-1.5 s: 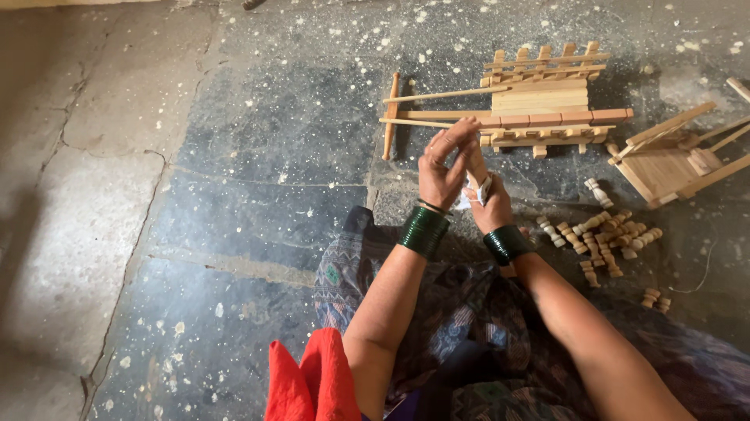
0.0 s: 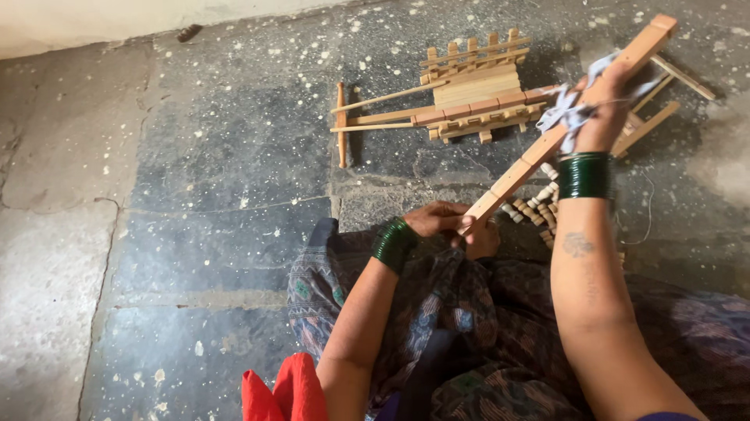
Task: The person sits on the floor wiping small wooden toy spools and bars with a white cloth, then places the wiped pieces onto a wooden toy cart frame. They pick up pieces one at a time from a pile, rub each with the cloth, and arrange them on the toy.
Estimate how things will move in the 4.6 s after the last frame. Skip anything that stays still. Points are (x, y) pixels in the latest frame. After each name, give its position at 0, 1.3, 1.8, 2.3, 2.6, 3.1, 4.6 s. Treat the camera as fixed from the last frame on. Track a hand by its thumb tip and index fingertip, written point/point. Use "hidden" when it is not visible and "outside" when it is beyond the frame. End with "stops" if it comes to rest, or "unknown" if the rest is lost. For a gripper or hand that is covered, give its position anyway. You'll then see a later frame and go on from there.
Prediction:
white cloth: (577, 105) (439, 159) (433, 156) (447, 165) (450, 148) (454, 126) (597, 192)
long grooved wooden bar: (565, 126) (460, 84) (427, 88) (477, 103) (478, 117) (496, 102) (487, 107)
left hand: (469, 219)/(480, 216) (434, 176)/(431, 171) (411, 166)/(410, 164) (426, 169)/(422, 164) (435, 178)/(412, 149) (458, 200)/(458, 178) (501, 244)/(506, 234)
right hand: (622, 70)/(600, 71) (440, 147)/(443, 155) (423, 161)/(430, 153) (448, 159)/(428, 148) (455, 138)/(434, 130) (462, 113)/(447, 105) (612, 173)/(618, 150)

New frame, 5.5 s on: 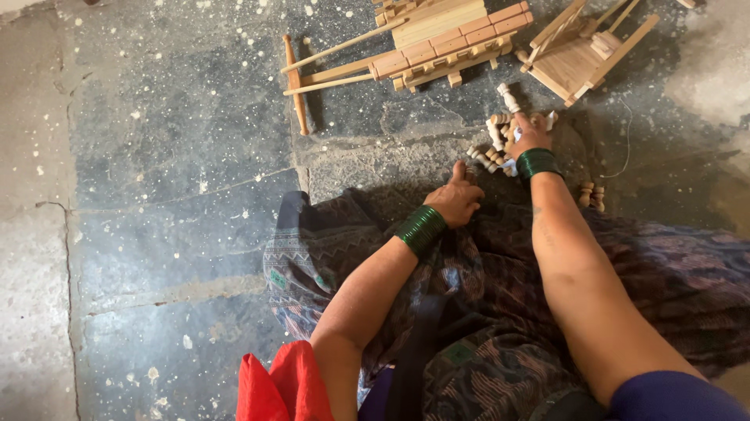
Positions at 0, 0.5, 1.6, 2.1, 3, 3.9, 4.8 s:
white cloth: (521, 146) (540, 96) (456, 112) (462, 116) (449, 126) (455, 131) (507, 98)
pale turned wooden spool: (509, 98) (509, 98) (427, 105) (422, 109) (430, 115) (451, 109) (521, 63)
left hand: (476, 207)/(483, 196) (472, 213)/(479, 201) (439, 142)/(405, 107) (450, 135)/(401, 93) (428, 151)/(397, 111) (448, 147)/(435, 132) (495, 235)/(477, 214)
right hand: (512, 136)/(514, 103) (546, 84)/(543, 70) (446, 110)/(439, 106) (453, 125)/(444, 109) (437, 129)/(440, 103) (447, 111)/(446, 107) (503, 57)/(511, 41)

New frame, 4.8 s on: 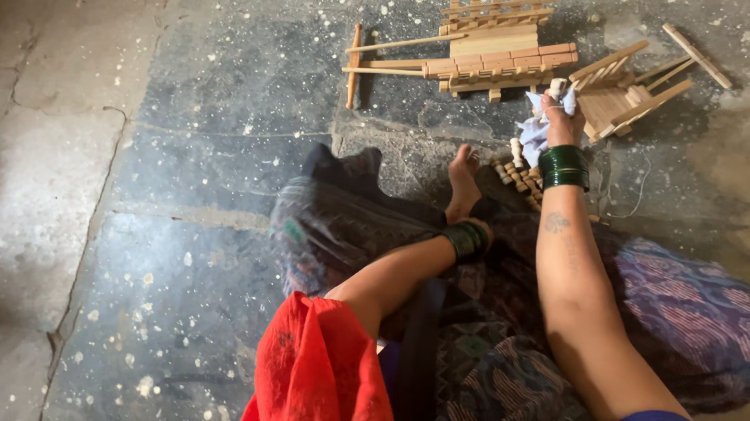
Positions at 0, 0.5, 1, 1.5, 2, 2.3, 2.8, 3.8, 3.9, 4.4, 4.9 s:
white cloth: (539, 126) (531, 108) (537, 111) (484, 149) (455, 153) (460, 150) (459, 154) (459, 184) (468, 183) (473, 144) (468, 163)
pale turned wooden spool: (558, 89) (552, 70) (553, 74) (478, 124) (449, 128) (459, 125) (449, 140) (454, 144) (461, 145) (447, 129) (446, 146)
turned wooden spool: hidden hidden hidden (501, 119) (472, 121) (480, 119) (469, 126) hidden hidden hidden hidden
left hand: (497, 259)/(485, 238) (496, 200)/(479, 157) (525, 209)/(507, 192) (494, 243)/(483, 231) (406, 216)/(397, 209) (365, 191)/(366, 171) (359, 265)/(355, 260) (465, 155)/(477, 123) (465, 153)/(477, 137) (453, 127)/(456, 123) (453, 145)/(455, 142)
right hand: (543, 86)/(554, 76) (539, 68)/(546, 58) (540, 75)/(549, 62) (468, 129)/(478, 117) (443, 132)/(450, 124) (453, 130)/(463, 124) (446, 149)/(454, 140) (440, 158)/(475, 104) (444, 162)/(466, 107) (434, 263)/(420, 249) (449, 264)/(442, 265)

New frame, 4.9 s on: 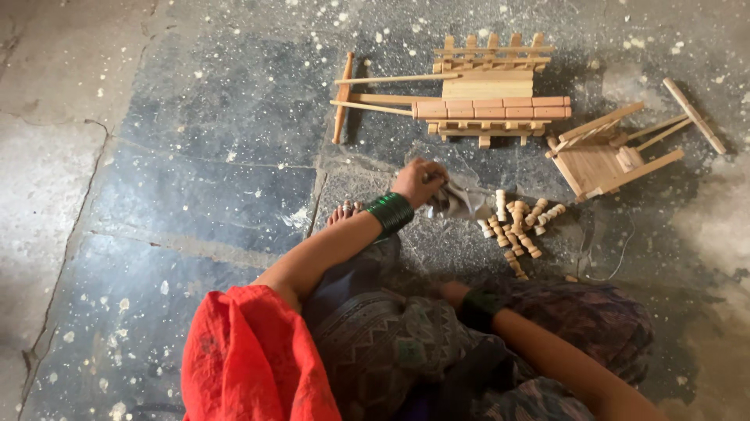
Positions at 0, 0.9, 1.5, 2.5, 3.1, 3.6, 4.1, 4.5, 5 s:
white cloth: (455, 201) (464, 167) (466, 188) (472, 187) (486, 153) (496, 157) (497, 162) (495, 156) (490, 164)
pale turned wooden spool: (434, 182) (434, 159) (456, 174) (443, 169) (452, 159) (460, 155) (460, 132) (480, 137) (471, 142)
left hand: (441, 182)/(443, 178) (437, 154)/(436, 148) (457, 173)/(459, 162) (443, 169)/(442, 173) (443, 158)/(451, 157) (450, 157)/(458, 150) (437, 148)/(443, 132) (455, 166)/(459, 148) (453, 165)/(453, 155)
right hand: (431, 297)/(424, 297) (431, 322)/(418, 307) (446, 195)/(450, 183) (466, 183)/(480, 165) (478, 149)/(468, 150) (484, 144)/(476, 145) (485, 152)/(480, 138) (476, 151)/(467, 134) (464, 155)/(460, 145)

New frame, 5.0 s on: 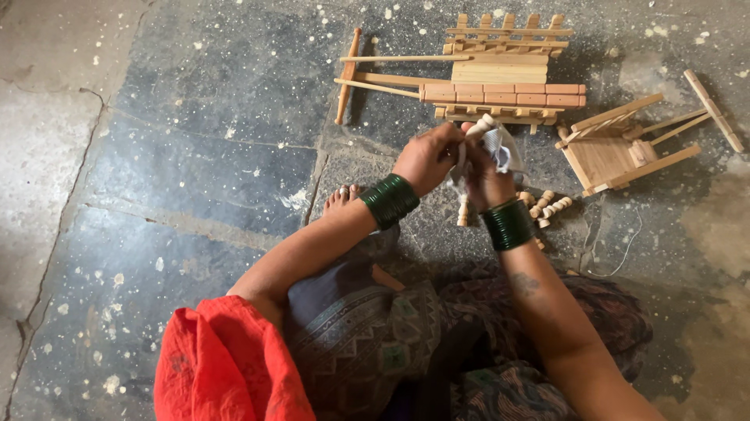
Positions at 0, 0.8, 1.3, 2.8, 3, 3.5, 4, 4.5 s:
white cloth: (497, 152) (493, 169) (499, 164) (518, 122) (478, 154) (492, 146) (530, 127) (528, 125)
pale turned wooden spool: (478, 129) (465, 155) (471, 151) (461, 149) (460, 147) (468, 162) (454, 164) (448, 182)
left hand: (458, 153)/(459, 142) (458, 161)/(456, 148) (451, 147)/(454, 136) (451, 149)/(447, 131) (457, 156)/(457, 137) (457, 157)/(459, 139) (441, 159)/(453, 146) (449, 162)/(467, 157)
right hand: (471, 142)/(467, 132) (486, 154)/(481, 136) (492, 155)/(500, 129) (501, 122)/(518, 109) (487, 145)/(489, 145) (496, 145)/(489, 145) (531, 126)/(543, 106) (527, 119)/(541, 117)

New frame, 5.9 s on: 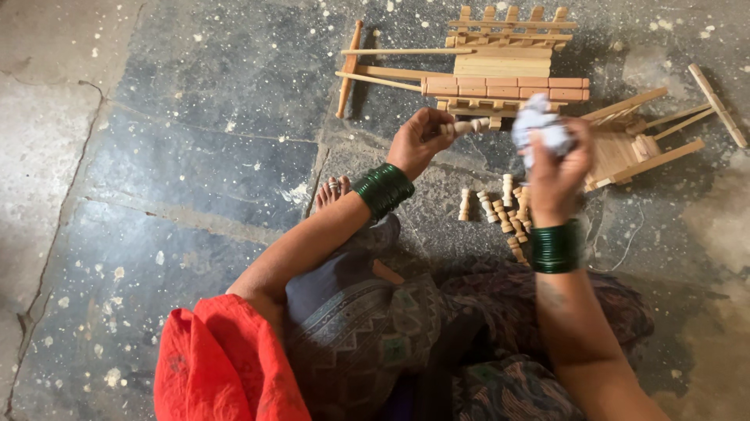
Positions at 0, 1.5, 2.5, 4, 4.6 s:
white cloth: (540, 126) (496, 161) (502, 127) (484, 131) (508, 88)
pale turned wooden spool: (465, 126) (460, 130) (479, 112) (457, 134) (489, 84)
left hand: (452, 139)/(451, 123) (441, 138)/(438, 131) (432, 171)/(434, 128) (429, 174)/(437, 159) (425, 185)/(433, 170)
right hand: (533, 131)/(543, 126) (478, 156)/(491, 149) (489, 129)/(492, 111) (461, 135)/(472, 139) (493, 97)/(491, 89)

